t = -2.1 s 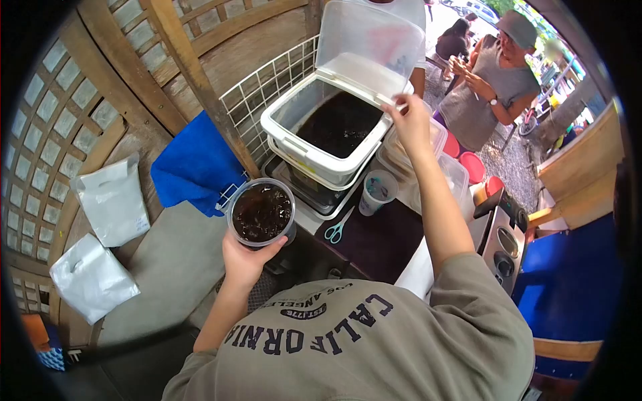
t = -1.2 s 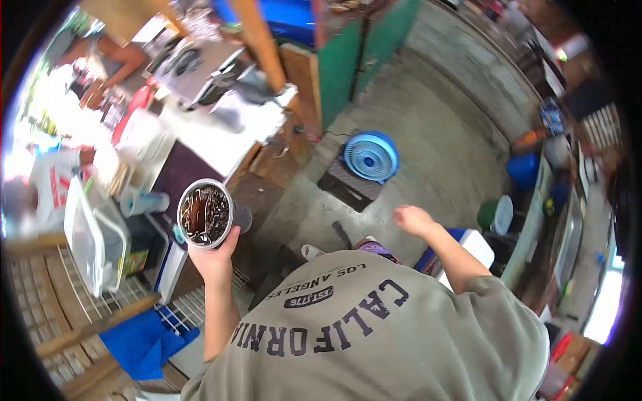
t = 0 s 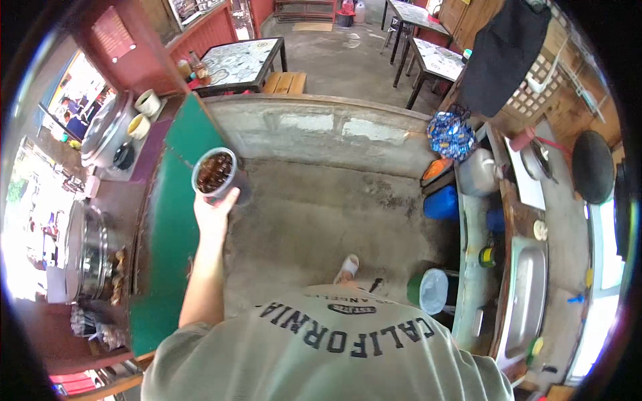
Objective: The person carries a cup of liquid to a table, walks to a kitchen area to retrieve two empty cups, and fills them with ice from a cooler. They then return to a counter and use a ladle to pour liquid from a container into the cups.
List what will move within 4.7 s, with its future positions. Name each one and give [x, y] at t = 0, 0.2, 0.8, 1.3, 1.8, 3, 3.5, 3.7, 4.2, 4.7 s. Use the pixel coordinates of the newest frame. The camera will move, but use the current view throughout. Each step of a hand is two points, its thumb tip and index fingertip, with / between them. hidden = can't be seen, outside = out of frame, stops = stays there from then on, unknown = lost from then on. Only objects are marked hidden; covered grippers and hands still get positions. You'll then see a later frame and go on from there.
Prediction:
plastic cup of dark iced drink: [219, 174] [245, 106] [255, 31] [271, 13] outside outside outside outside outside outside
left hand: [237, 191]/[215, 172] [257, 115]/[242, 106] [262, 35]/[255, 30] [277, 17]/[271, 14] [320, 2]/outside outside outside outside outside outside
right hand: [429, 333]/[430, 338] [426, 284]/[429, 286] [375, 87]/[375, 88] [392, 68]/[395, 70] [397, 56]/[399, 56] [428, 70]/[431, 65] [411, 48]/[414, 47] [399, 37]/[403, 38] [363, 4]/[364, 5] outside

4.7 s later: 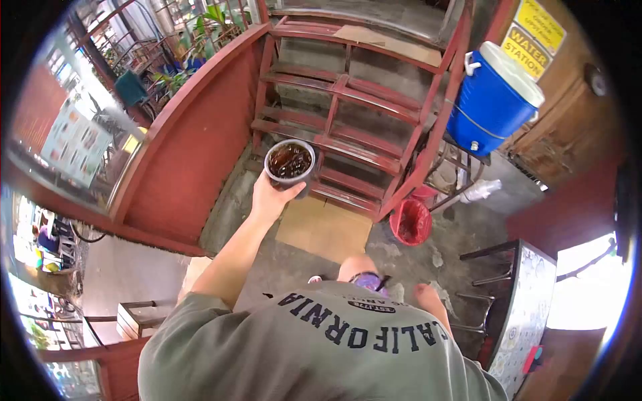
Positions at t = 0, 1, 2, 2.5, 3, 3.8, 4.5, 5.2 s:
plastic cup of dark iced drink: [290, 164] outside outside hidden outside outside outside outside
left hand: [302, 185]/[288, 163] outside outside outside outside outside outside outside
right hand: [415, 293]/[416, 287] [424, 69]/[426, 73] outside outside outside outside outside outside

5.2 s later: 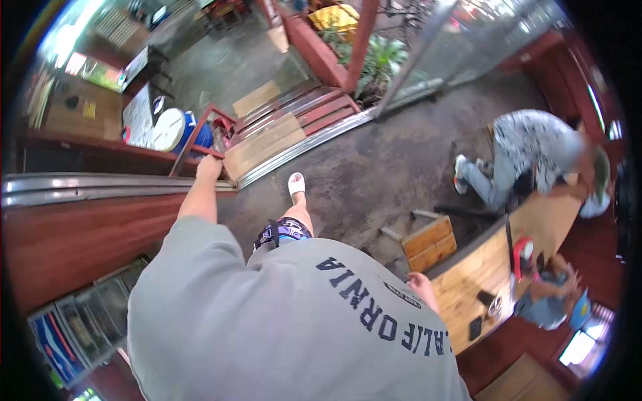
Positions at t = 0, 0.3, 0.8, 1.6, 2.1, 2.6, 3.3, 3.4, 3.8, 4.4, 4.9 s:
left hand: [223, 165]/[217, 162] [212, 226]/[210, 227] [174, 140]/[173, 143] [205, 75]/[206, 78] [206, 100]/[205, 104] [209, 82]/[207, 84] [181, 80]/[182, 81] [182, 85]/[183, 87] [177, 73]/[178, 75] [157, 31]/[155, 32] [135, 17]/[131, 19]
right hand: [409, 284]/[410, 276] [374, 183]/[375, 178] [356, 75]/[358, 76] [302, 22]/[303, 23] [272, 33]/[274, 34] [294, 42]/[295, 42] [243, 39]/[245, 39] [236, 37]/[238, 36] [194, 32]/[194, 32] [197, 20]/[198, 20] [173, 12]/[174, 12]

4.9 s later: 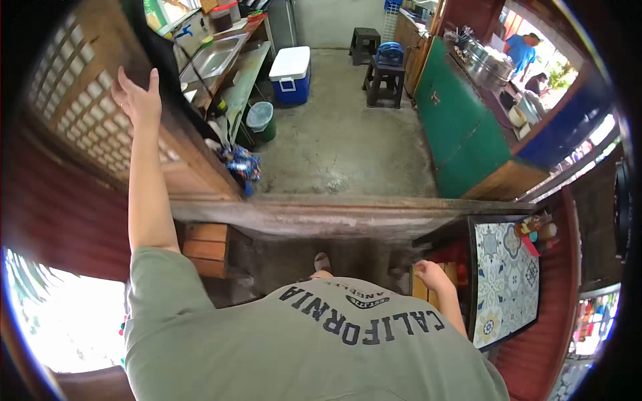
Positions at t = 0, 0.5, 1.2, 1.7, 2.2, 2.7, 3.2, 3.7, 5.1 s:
left hand: [156, 69]/[121, 68] [159, 62]/[129, 51] [138, 96]/[121, 98] [191, 28]/[177, 11] [230, 129]/[228, 140] [281, 20]/[278, 20] [278, 15]/[278, 17] outside outside
right hand: [418, 274]/[419, 268] [443, 164]/[445, 161] [382, 97]/[381, 98] [409, 114]/[409, 116] [372, 57]/[371, 57] outside outside outside outside

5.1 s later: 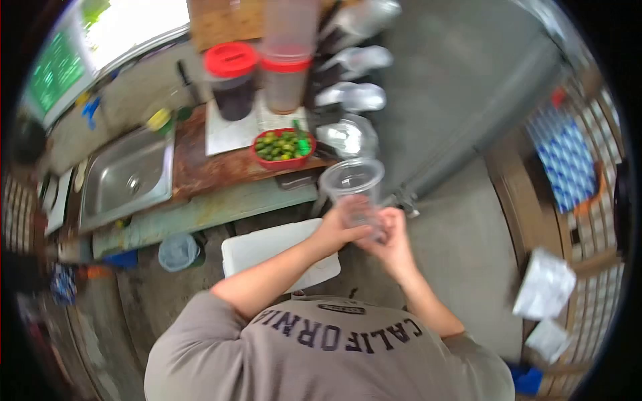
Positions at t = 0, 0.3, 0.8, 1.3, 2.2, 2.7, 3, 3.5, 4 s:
clear plastic cup: [356, 200] [375, 282] [325, 338] [342, 280] [301, 352] [245, 324] [223, 301] [232, 322] [238, 331]
clear plastic cup: [353, 187] [384, 278] [329, 340] outside [347, 356] [271, 300] [218, 265] [220, 304] [225, 313]
white cooler lid: [276, 253] [276, 253] [276, 253] [276, 253] [276, 253] [276, 253] [276, 253] [272, 257] [252, 237]
left hand: [368, 232]/[365, 196] [340, 291]/[352, 265] [332, 300]/[333, 311] [345, 258]/[347, 263] [346, 304]/[353, 321] [250, 257]/[277, 271] [187, 253]/[213, 260] [198, 305]/[216, 305] [203, 317]/[220, 315]
right hand: [360, 241]/[380, 213] [382, 318]/[406, 263] [322, 370]/[344, 345] outside [329, 396]/[339, 394] [276, 353]/[253, 336] [283, 281]/[282, 263] [293, 281]/[294, 288] [290, 225]/[289, 232]

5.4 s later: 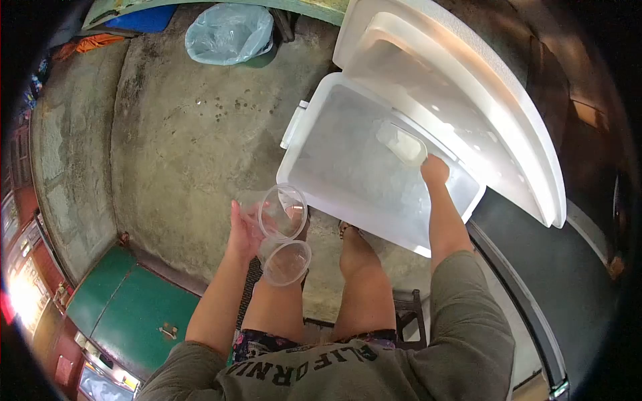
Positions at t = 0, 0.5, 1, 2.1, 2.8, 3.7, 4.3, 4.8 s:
clear plastic cup: [283, 260] [291, 251] [326, 211] [290, 234] [296, 242] [334, 223] [351, 193] [344, 191]
clear plastic cup: [275, 212] [285, 202] [326, 166] [307, 185] [307, 195] [346, 173] [363, 143] [355, 139]
white plastic ice scoop: [403, 144] [367, 125] [419, 166] [429, 167] [366, 124] [437, 181] [471, 292] [470, 220]
left hand: [230, 203]/[267, 206] [238, 188]/[273, 192] [286, 150]/[314, 165] [288, 165]/[310, 167] [279, 162]/[310, 174] [316, 147]/[345, 159] [329, 134]/[357, 150] [324, 134]/[355, 150]
right hand: [427, 160]/[427, 161] [385, 141]/[387, 137] [436, 191]/[440, 181] [443, 179]/[442, 179] [383, 134]/[382, 133] [439, 205]/[444, 194] [472, 287]/[480, 270] [472, 244]/[479, 231]

